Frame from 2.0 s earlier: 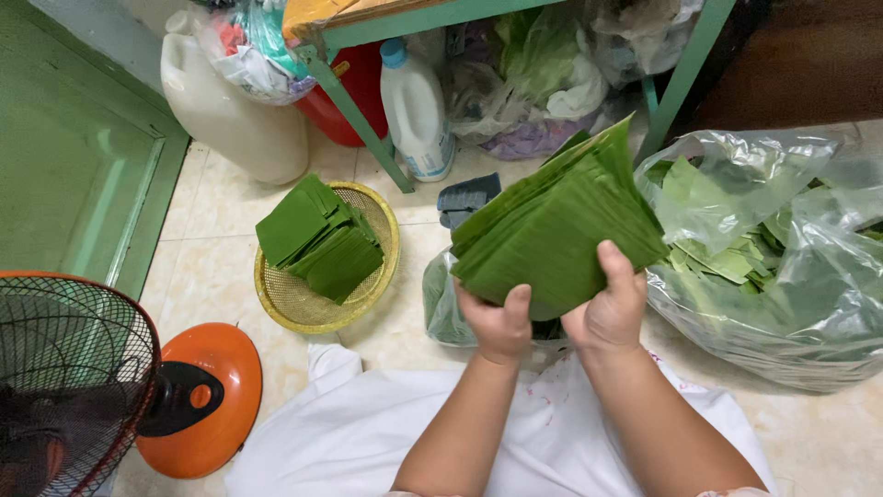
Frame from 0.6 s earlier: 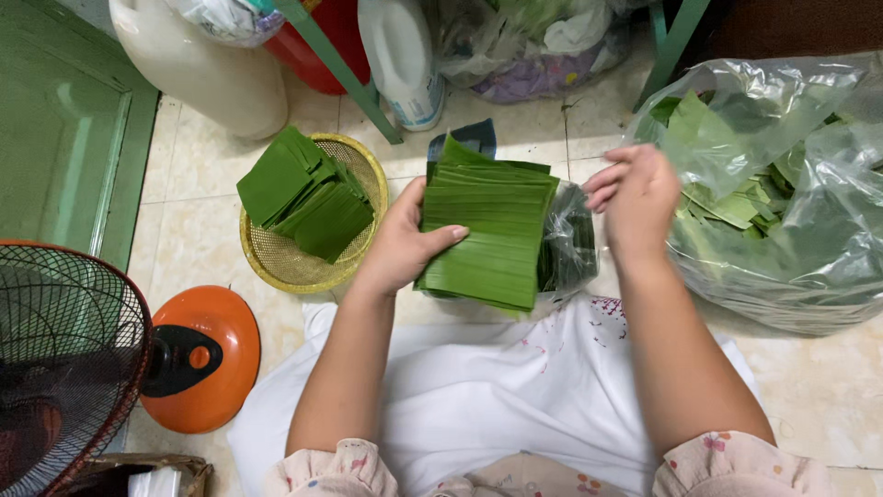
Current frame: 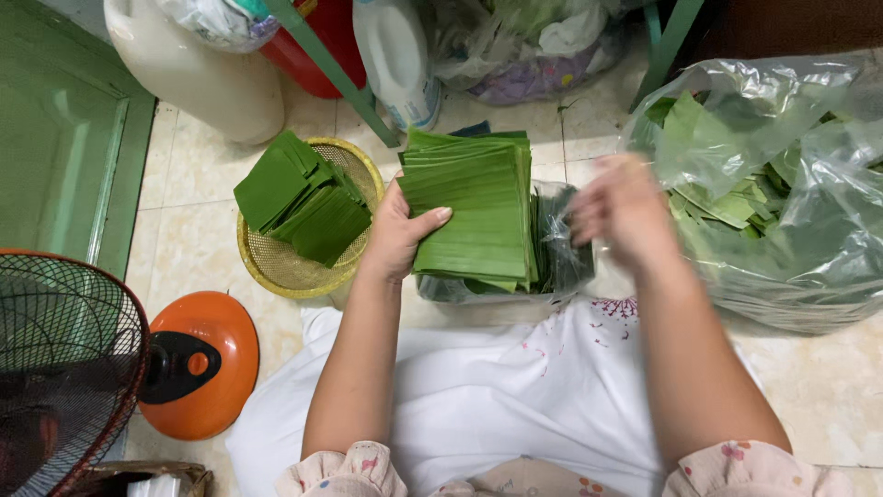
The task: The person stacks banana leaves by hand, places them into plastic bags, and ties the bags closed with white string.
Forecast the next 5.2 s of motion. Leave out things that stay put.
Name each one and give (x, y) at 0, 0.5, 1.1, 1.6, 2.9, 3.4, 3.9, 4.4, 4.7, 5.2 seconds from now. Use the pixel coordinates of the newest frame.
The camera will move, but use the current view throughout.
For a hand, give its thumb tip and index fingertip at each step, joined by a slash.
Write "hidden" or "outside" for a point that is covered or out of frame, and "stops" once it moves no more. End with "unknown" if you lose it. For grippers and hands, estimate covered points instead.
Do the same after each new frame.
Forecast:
stack of cut banana leaves: (469, 211) (444, 194) (532, 239) (556, 231) (548, 228) (548, 228) (548, 228) hidden hidden hidden
stack of cut banana leaves: (327, 226) (327, 226) (327, 226) (327, 226) (327, 226) (327, 226) (346, 225) (470, 221) (557, 172) (511, 232)
clear plastic bag of leaves: (545, 253) (500, 257) (503, 249) (501, 248) (515, 240) (516, 236) (519, 238) (550, 231) (550, 231) (528, 253)
left hand: (450, 216)/(430, 178) (434, 214)/(396, 170) (516, 229)/(497, 205) (551, 240)/(527, 214) (442, 210)/(440, 179) (456, 237)/(443, 200) (339, 247)/(330, 236) (444, 231)/(438, 187) (502, 204)/(489, 186) (462, 260)/(425, 214)
right hand: (626, 167)/(597, 167) (514, 263)/(559, 190) (557, 252)/(606, 192) (574, 227)/(586, 226) (577, 204)/(584, 213) (480, 284)/(478, 248) (469, 279)/(470, 250) (522, 201)/(506, 189) (596, 181)/(604, 146) (533, 242)/(532, 222)

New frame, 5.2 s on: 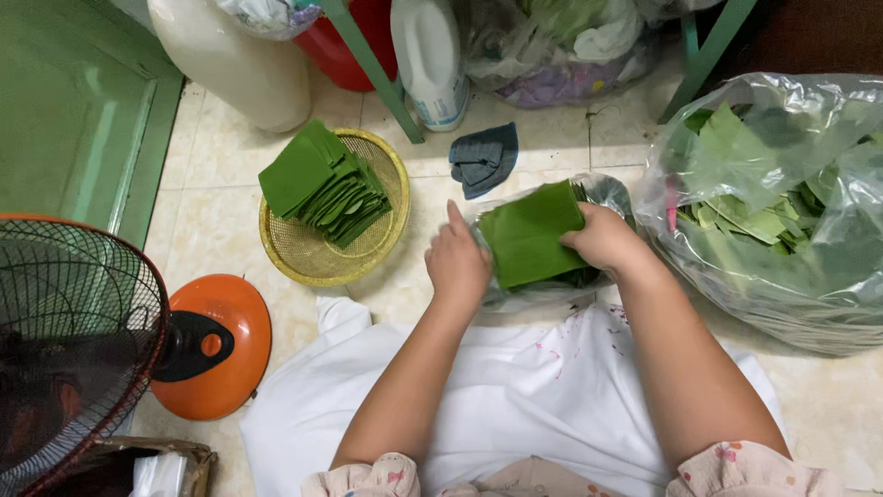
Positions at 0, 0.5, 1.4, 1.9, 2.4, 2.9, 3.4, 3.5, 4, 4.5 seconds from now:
clear plastic bag of leaves: (552, 255) (551, 242) (527, 244) (523, 238) (525, 247) (529, 256) (536, 270) (537, 266) (533, 262) (519, 257)
left hand: (482, 259)/(449, 210) (488, 246)/(467, 218) (530, 256)/(549, 218) (539, 256)/(526, 190) (522, 252)/(535, 238) (546, 262)/(546, 260) (542, 261)/(552, 262) (542, 268)/(551, 258) (561, 234)/(553, 255) (536, 251)/(536, 239)
right hand: (555, 246)/(554, 226) (541, 257)/(576, 216) (527, 259)/(532, 229) (541, 232)/(539, 223) (523, 269)/(527, 272) (546, 258)/(549, 257) (535, 257)/(540, 260) (537, 244)/(540, 243) (549, 289)/(585, 220) (550, 259)/(537, 227)

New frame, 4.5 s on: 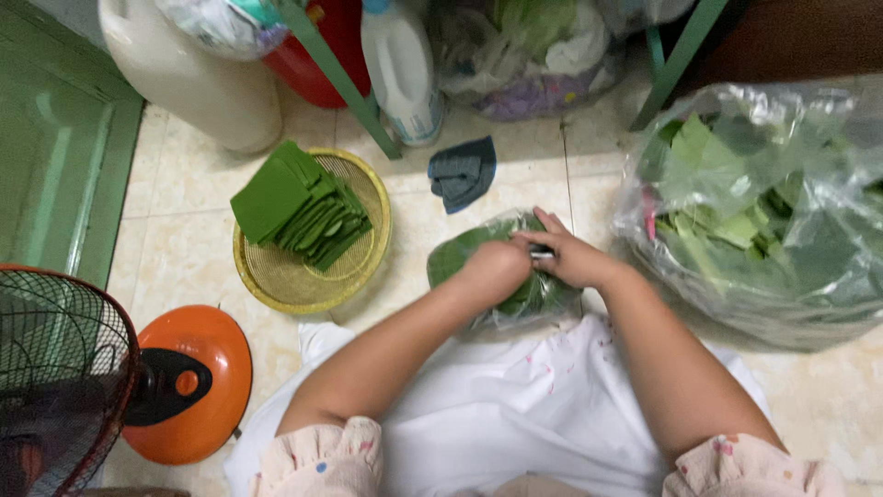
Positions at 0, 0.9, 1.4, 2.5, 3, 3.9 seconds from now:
clear plastic bag of leaves: (505, 271) (513, 276) (510, 278) (489, 279) stops
left hand: (522, 263)/(521, 251) (535, 271)/(528, 273) (505, 267)/(493, 273) (488, 269)/(475, 273) (482, 269)/(486, 261) (484, 275)/(490, 276)
right hand: (536, 271)/(520, 239) (531, 254)/(529, 253) (528, 241)/(530, 244) (506, 261)/(515, 274) (495, 253)/(503, 270) (500, 274)/(501, 273)

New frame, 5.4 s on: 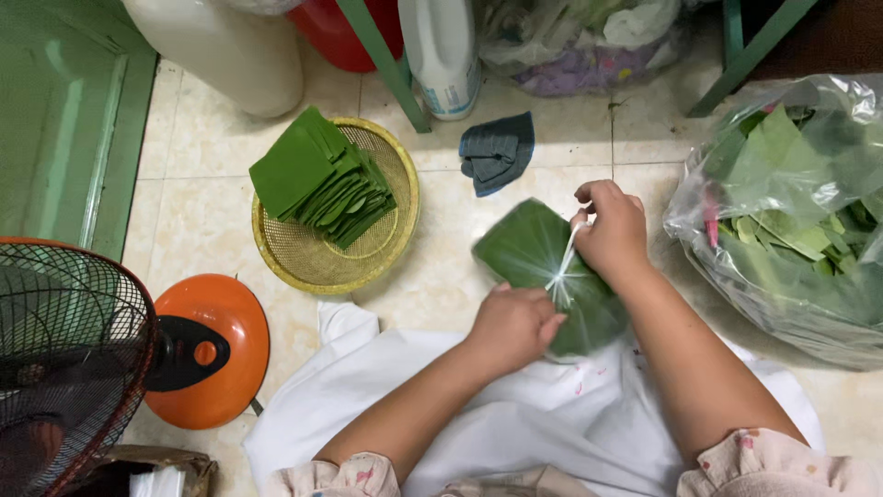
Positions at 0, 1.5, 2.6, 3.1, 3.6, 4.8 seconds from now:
left hand: (563, 325)/(545, 332) (550, 282)/(555, 257) (542, 274)/(545, 267) (544, 287)/(547, 283) (538, 279)/(544, 271) (539, 301)/(538, 300)
right hand: (586, 221)/(581, 205) (561, 289)/(564, 292) (550, 285)/(553, 271) (548, 282)/(542, 276) (538, 285)/(544, 281) (555, 259)/(558, 262)

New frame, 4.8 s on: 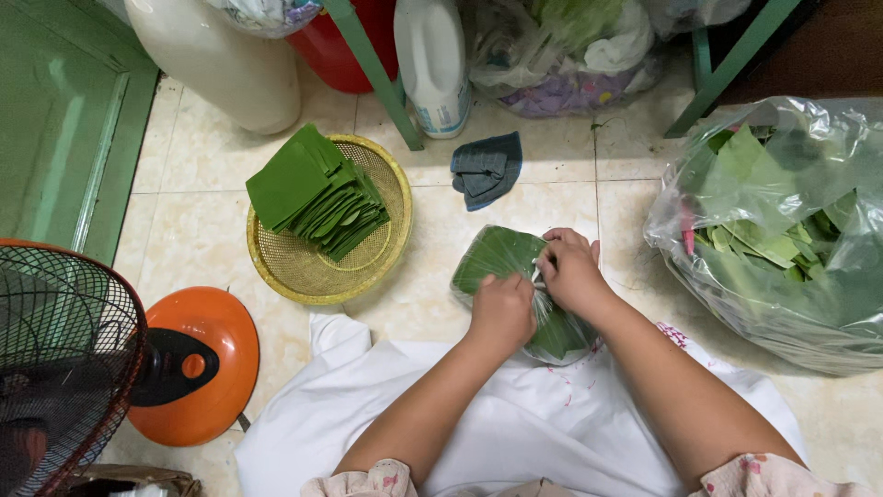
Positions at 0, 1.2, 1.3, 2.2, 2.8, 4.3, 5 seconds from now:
clear plastic bag of leaves: (526, 294) (420, 237) (354, 203) outside stops
left hand: (526, 309)/(525, 307) (384, 339)/(331, 274) (275, 274)/(294, 248) (298, 23)/outside outside unknown
right hand: (541, 269)/(544, 272) (460, 196)/(432, 199) (408, 153)/(368, 170) (507, 274)/(508, 267) (478, 334)/(478, 322) (510, 345)/(512, 327) (508, 349)/(509, 332)

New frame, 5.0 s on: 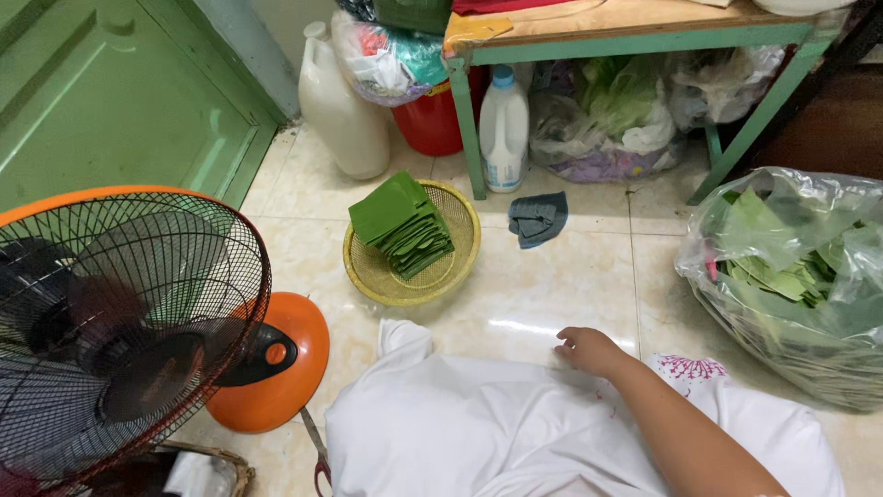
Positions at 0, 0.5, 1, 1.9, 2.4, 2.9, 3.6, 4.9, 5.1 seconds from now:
empty clear plastic bag: hidden (138, 467) (510, 318) (638, 253) (599, 248) (588, 243) (562, 284) (529, 334) (532, 335)
right hand: (562, 356)/(561, 345) (532, 347)/(529, 330) (564, 308)/(545, 297) (683, 232)/(677, 238) (619, 258)/(614, 261) (625, 255)/(652, 241) (603, 288)/(612, 249) (562, 353)/(552, 344) (555, 354)/(552, 337)

